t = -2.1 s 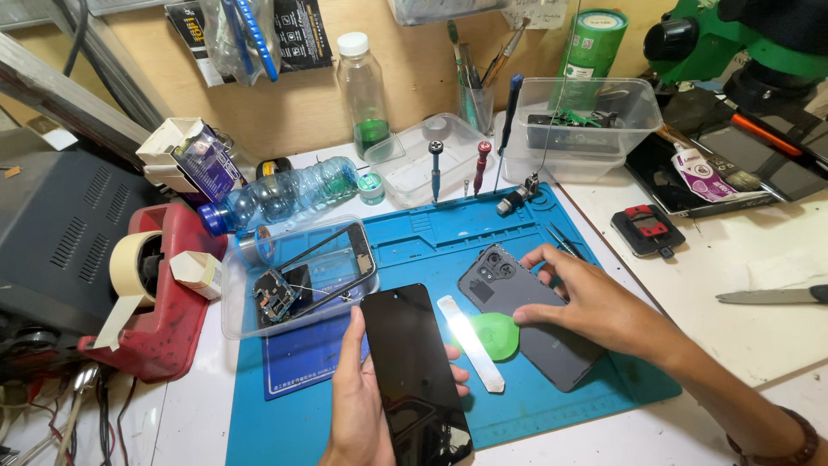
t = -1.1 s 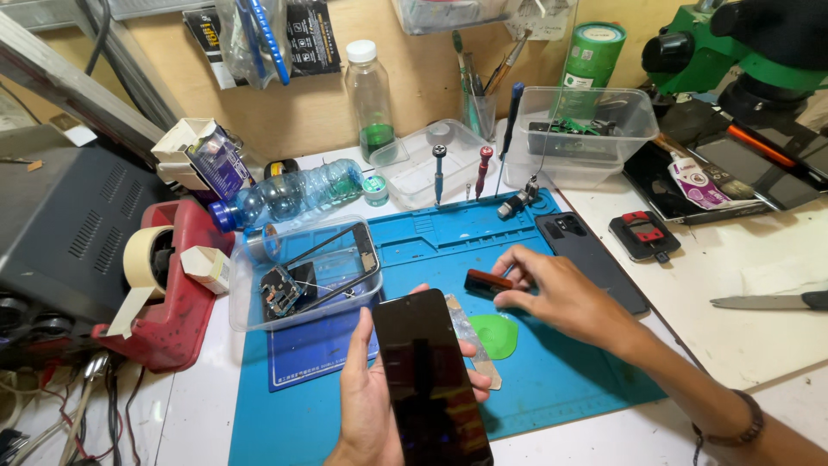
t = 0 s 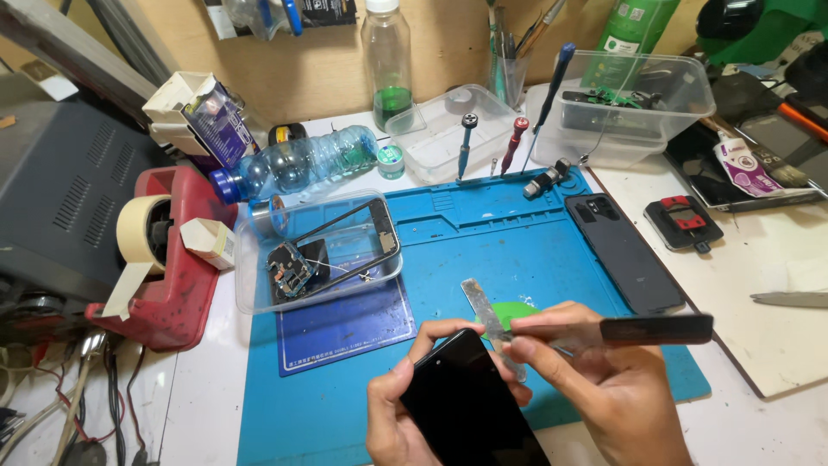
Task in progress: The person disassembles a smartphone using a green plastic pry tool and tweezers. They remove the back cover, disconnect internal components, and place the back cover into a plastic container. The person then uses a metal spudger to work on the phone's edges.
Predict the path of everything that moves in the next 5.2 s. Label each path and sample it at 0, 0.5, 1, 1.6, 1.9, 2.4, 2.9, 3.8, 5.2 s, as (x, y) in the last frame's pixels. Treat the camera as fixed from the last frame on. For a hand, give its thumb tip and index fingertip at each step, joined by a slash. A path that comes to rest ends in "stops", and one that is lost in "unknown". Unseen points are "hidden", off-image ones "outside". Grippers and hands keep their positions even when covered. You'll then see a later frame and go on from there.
black smartphone: (474, 412) (461, 393) stops
metal pry blade with black and orange handle: (605, 333) (584, 340) (581, 339) (579, 337) (570, 333) (567, 328) (571, 332) (570, 369) (579, 324)
left hand: (408, 363)/(478, 332) (403, 347)/(476, 332) (402, 350)/(475, 329) (403, 331)/(476, 328) (402, 330)/(472, 327) (400, 330)/(466, 329) (399, 331)/(465, 330) (412, 348)/(476, 336) (417, 342)/(478, 340)
right hand: (525, 349)/(517, 326) (503, 336)/(506, 327) (500, 341)/(501, 335) (502, 343)/(509, 334) (495, 333)/(498, 335) (490, 334)/(487, 331) (491, 337)/(496, 336) (484, 348)/(491, 348) (502, 343)/(504, 335)

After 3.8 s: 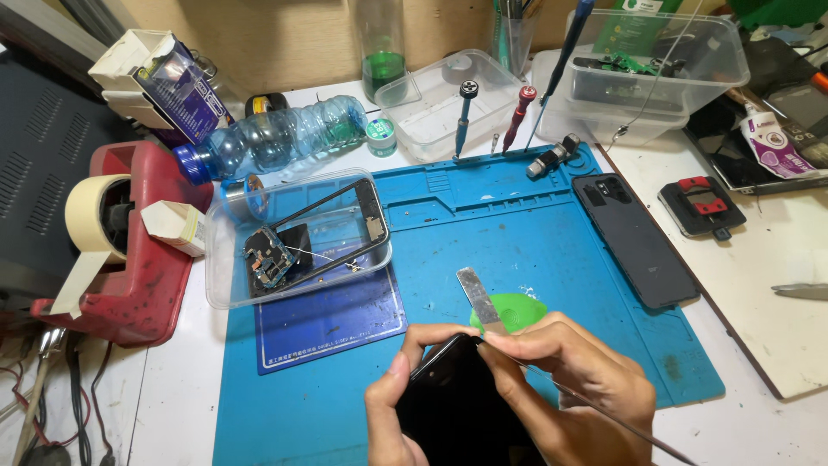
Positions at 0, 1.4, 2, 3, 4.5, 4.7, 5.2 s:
black smartphone: (463, 409) (457, 407) (462, 410) (464, 410) (413, 377) (412, 378) (397, 369)
metal pry blade with black and orange handle: (589, 403) (608, 345) (611, 394) (606, 373) (548, 345) (544, 344) (524, 347)
left hand: (401, 354)/(473, 341) (407, 348)/(476, 347) (411, 349)/(485, 352) (416, 346)/(489, 347) (350, 354)/(422, 296) (350, 344)/(420, 300) (323, 331)/(393, 290)
right hand: (483, 358)/(491, 359) (503, 352)/(505, 343) (498, 364)/(500, 349) (500, 358)/(495, 334) (441, 320)/(447, 308) (442, 317)/(448, 310) (434, 326)/(439, 319)

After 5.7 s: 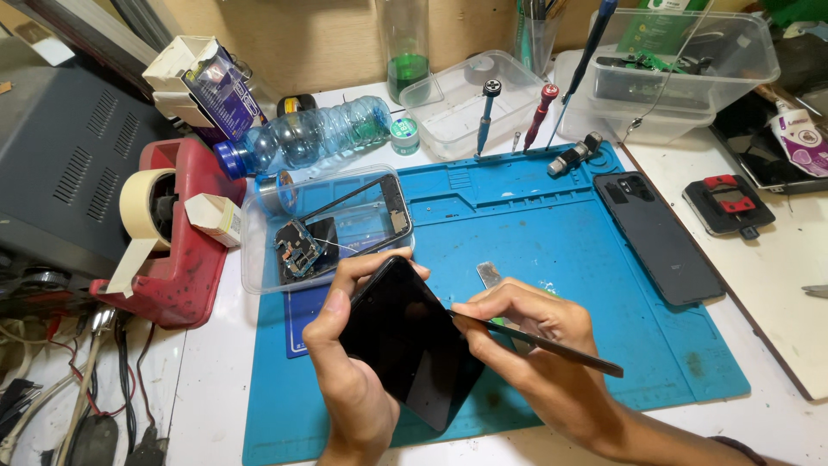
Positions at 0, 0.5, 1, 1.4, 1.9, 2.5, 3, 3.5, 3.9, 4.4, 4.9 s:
black smartphone: (413, 344) (411, 344) (413, 342) (422, 349) (459, 366) (460, 370) (462, 370) (462, 372) (461, 374) (455, 370) (444, 366)
metal pry blade with black and orange handle: (536, 340) (548, 354) (549, 346) (591, 320) (638, 363) (640, 369) (622, 385) (620, 398) (641, 380) (622, 379) (595, 378)
left hand: (337, 298)/(401, 267) (331, 297)/(394, 263) (331, 301)/(398, 262) (353, 309)/(421, 267) (420, 343)/(480, 297) (419, 350)/(485, 302) (420, 355)/(487, 309) (423, 357)/(486, 312) (424, 353)/(485, 307) (413, 343)/(478, 303) (400, 335)/(463, 298)
right hand: (457, 325)/(465, 326) (477, 344)/(483, 350) (485, 356)/(487, 365) (501, 313)/(503, 315) (514, 329)/(518, 312) (511, 332)/(516, 315) (503, 335)/(505, 322) (509, 334)/(505, 324) (499, 331)/(507, 324) (494, 332)/(505, 318) (488, 346)/(491, 341)

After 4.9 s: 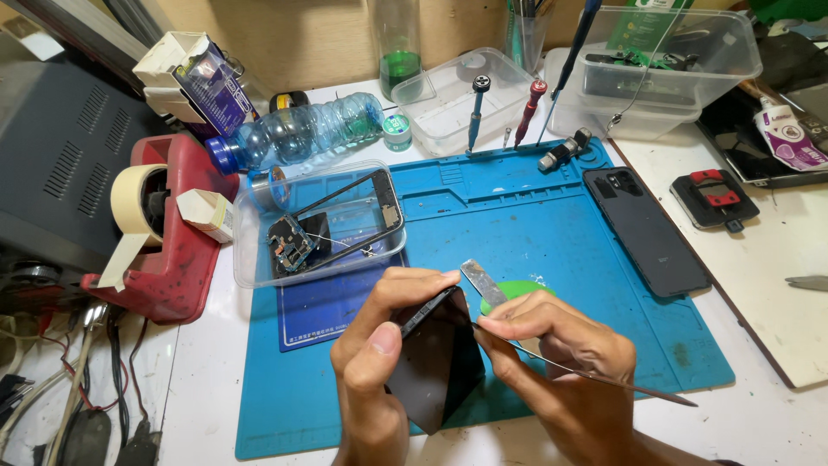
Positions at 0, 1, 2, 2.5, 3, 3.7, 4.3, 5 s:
black smartphone: (435, 360) (445, 367) (459, 381) (467, 379) (463, 379) (467, 384) (470, 386) (456, 373)
metal pry blade with black and orange handle: (585, 371) (560, 377) (607, 268) (600, 296) (591, 332) (594, 331) (595, 340) (612, 316)
left hand: (390, 329)/(454, 293) (396, 344)/(454, 296) (426, 279)/(484, 313) (439, 288)/(492, 317) (434, 287)/(484, 323) (439, 288)/(481, 331) (444, 286)/(493, 336) (418, 281)/(479, 314)
right hand: (480, 341)/(483, 336) (495, 384)/(496, 381) (526, 299)/(509, 297) (515, 316)/(502, 310) (509, 330)/(491, 305) (518, 344)/(500, 316) (534, 341)/(504, 320) (517, 321)/(501, 297)

